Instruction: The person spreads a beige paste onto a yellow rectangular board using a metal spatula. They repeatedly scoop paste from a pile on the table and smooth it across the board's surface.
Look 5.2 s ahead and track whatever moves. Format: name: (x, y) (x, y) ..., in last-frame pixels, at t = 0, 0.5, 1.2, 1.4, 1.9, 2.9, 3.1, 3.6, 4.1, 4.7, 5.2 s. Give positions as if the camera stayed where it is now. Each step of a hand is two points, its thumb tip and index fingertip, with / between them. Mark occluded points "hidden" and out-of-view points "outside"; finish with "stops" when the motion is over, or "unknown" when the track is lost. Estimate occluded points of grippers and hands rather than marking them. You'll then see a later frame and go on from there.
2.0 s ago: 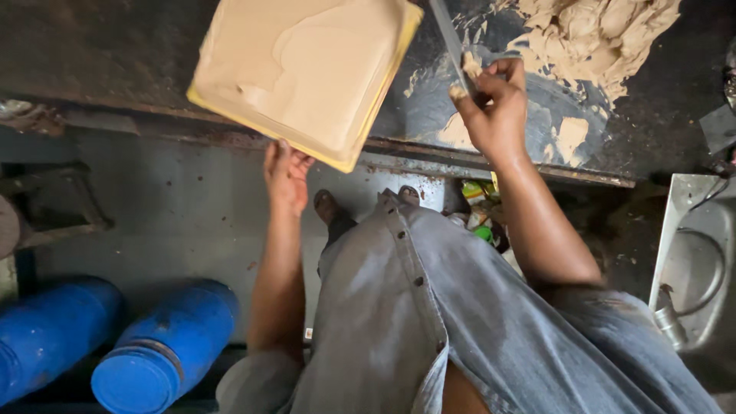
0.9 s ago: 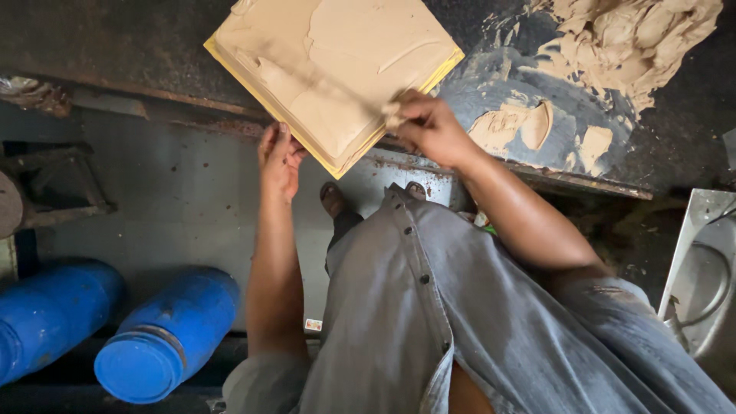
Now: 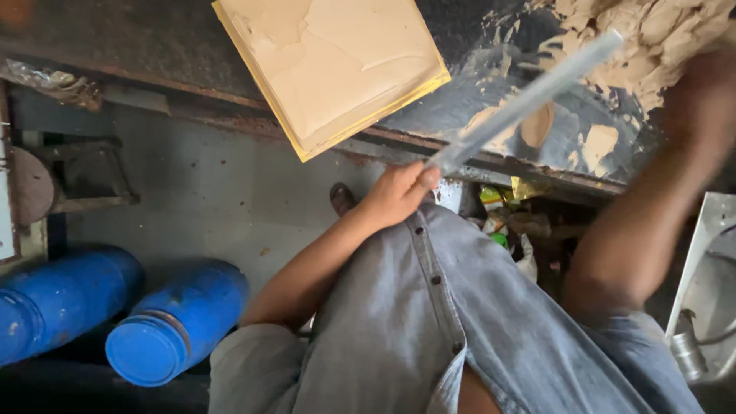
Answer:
yellow board covered in beige paste: (330, 52) (338, 59) (342, 66) (348, 67) (338, 67) (338, 67) (336, 65) (339, 62) (347, 64) (332, 63) (332, 63)
long metal spatula: (524, 103) (527, 53) (456, 48) (407, 60) (439, 68) (472, 55) (493, 43) (450, 46) (390, 61) (432, 64) (539, 128)
left hand: (437, 174)/(428, 181) (407, 165)/(405, 141) (325, 143)/(336, 140) (328, 142)/(339, 140) (430, 164)/(435, 170) (432, 189)/(430, 177) (358, 174)/(357, 151) (332, 167)/(331, 146) (339, 170)/(338, 148) (416, 156)/(420, 171) (444, 190)/(428, 193)
right hand: (667, 91)/(684, 74) (498, 123)/(513, 100) (468, 101)/(474, 93) (434, 116)/(433, 108) (435, 142)/(435, 135) (461, 127)/(482, 78) (493, 96)/(501, 90) (459, 90)/(469, 87) (422, 112)/(417, 100) (428, 133)/(424, 125) (696, 64)/(712, 52)

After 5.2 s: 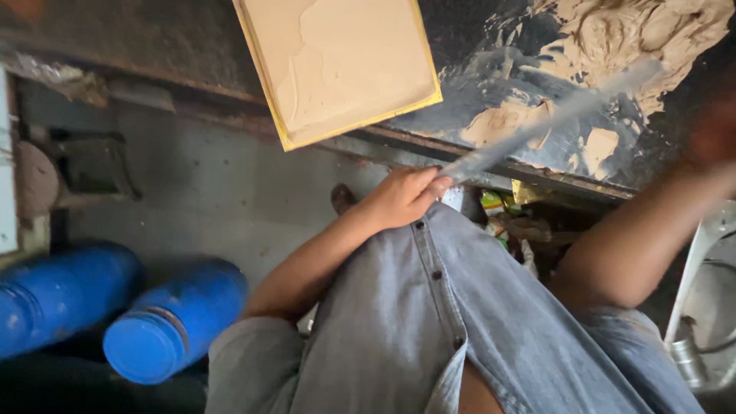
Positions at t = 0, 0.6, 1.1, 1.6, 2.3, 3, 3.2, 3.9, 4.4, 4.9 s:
yellow board covered in beige paste: (337, 53) (347, 43) (355, 51) (360, 50) (360, 50) (342, 58) (342, 59) (342, 50) (343, 53) (335, 50)
long metal spatula: (545, 122) (482, 33) (463, 30) (357, 109) (554, 110) (506, 38) (497, 36) (439, 35) (397, 41) (359, 117)
left hand: (449, 184)/(433, 187) (398, 158)/(391, 137) (356, 156)/(349, 128) (348, 160)/(339, 139) (459, 170)/(448, 170) (283, 135)/(276, 125) (270, 120)/(283, 99) (270, 120)/(290, 98) (275, 123)/(294, 102) (296, 142)/(311, 127)
right hand: (706, 61)/(723, 49) (484, 99)/(496, 82) (472, 77)/(480, 69) (417, 151)/(403, 134) (722, 74)/(735, 59) (500, 104)/(505, 104) (499, 89)/(506, 86) (451, 76)/(458, 70) (426, 84)/(425, 77) (407, 139)/(395, 139)

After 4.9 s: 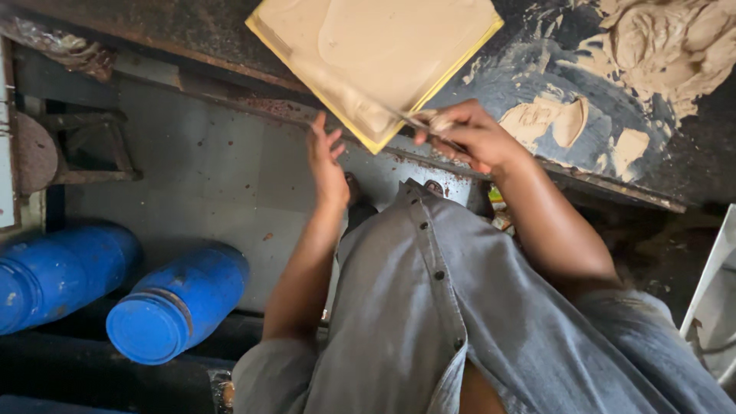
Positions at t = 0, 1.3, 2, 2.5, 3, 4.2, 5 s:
long metal spatula: (385, 109) (601, 123) (534, 39) (480, 47) (460, 52) (450, 53) (464, 42)
left hand: (315, 132)/(329, 115) (473, 211)/(461, 207) (276, 81)/(273, 69) (288, 109)/(319, 98) (293, 114)/(324, 102) (299, 119)/(324, 108) (331, 102)/(323, 83)
right hand: (435, 135)/(421, 135) (718, 72)/outside (525, 99)/(536, 73) (503, 113)/(511, 108) (493, 112)/(496, 105) (499, 106)/(492, 112) (503, 90)/(510, 84)

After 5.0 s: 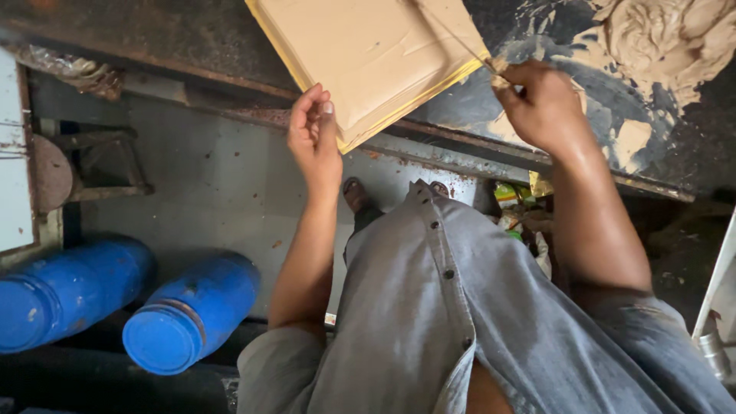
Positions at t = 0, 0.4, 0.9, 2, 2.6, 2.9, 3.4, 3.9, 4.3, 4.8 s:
long metal spatula: (458, 41) (425, 83) (431, 85) (434, 76) (391, 136) (425, 82) (420, 75) (385, 112) (416, 153) (436, 138)
left hand: (327, 106)/(319, 89) (338, 109)/(326, 85) (233, 127)/(208, 113) (307, 122)/(295, 106) (310, 128)/(284, 100) (268, 122)/(195, 121) (314, 155)/(289, 131) (319, 170)/(297, 144) (314, 210)/(276, 187) (334, 198)/(321, 172)
right hand: (498, 88)/(505, 81) (500, 128)/(485, 131) (506, 138)/(492, 140) (494, 119)/(493, 109) (477, 160)/(462, 162) (492, 128)/(478, 133) (483, 112)/(476, 105) (474, 131)/(457, 133) (481, 162)/(473, 174) (493, 141)/(479, 144)

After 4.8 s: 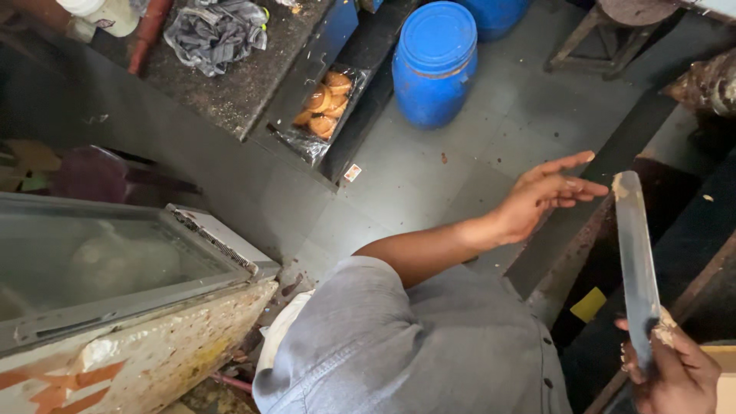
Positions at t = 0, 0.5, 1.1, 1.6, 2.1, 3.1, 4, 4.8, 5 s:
yellow board covered in beige paste: (720, 380) (720, 380) (720, 380) (720, 380) (720, 380) (720, 380) outside outside outside
long metal spatula: (636, 267) (724, 223) outside outside outside outside (673, 364) outside outside
left hand: (568, 180)/(587, 157) (666, 101)/(698, 62) outside (732, 118)/(734, 93) (730, 134)/(726, 142) outside/(726, 47) (722, 105)/(699, 141) (717, 129)/(708, 153) (713, 135)/(705, 158)
right hand: (659, 329)/(641, 313) outside outside outside outside outside (617, 389)/(620, 381) outside outside

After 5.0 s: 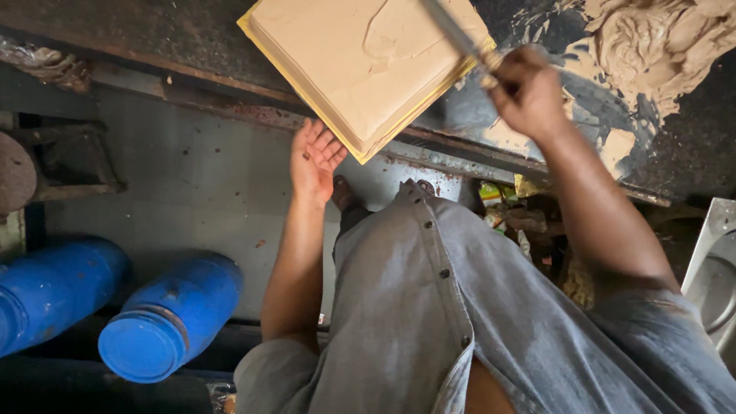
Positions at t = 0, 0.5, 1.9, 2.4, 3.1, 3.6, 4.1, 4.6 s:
yellow board covered in beige paste: (367, 51) (366, 47) (382, 51) (374, 57) (384, 57) (398, 45) (395, 45) (392, 50)
long metal spatula: (455, 32) (397, 88) (483, 51) (412, 69) (393, 104) (485, 68) (404, 79) (486, 60)
left hand: (304, 125)/(329, 117) (344, 151)/(352, 129) (309, 144)/(328, 133) (371, 148)/(377, 143) (358, 153)/(361, 150) (302, 142)/(323, 138) (358, 154)/(362, 151) (316, 136)/(333, 130)
right hand: (487, 89)/(488, 80) (463, 131)/(465, 120) (503, 111)/(510, 108) (470, 120)/(471, 110) (456, 159)/(450, 145) (507, 131)/(513, 121) (451, 140)/(450, 128) (506, 117)/(511, 110)

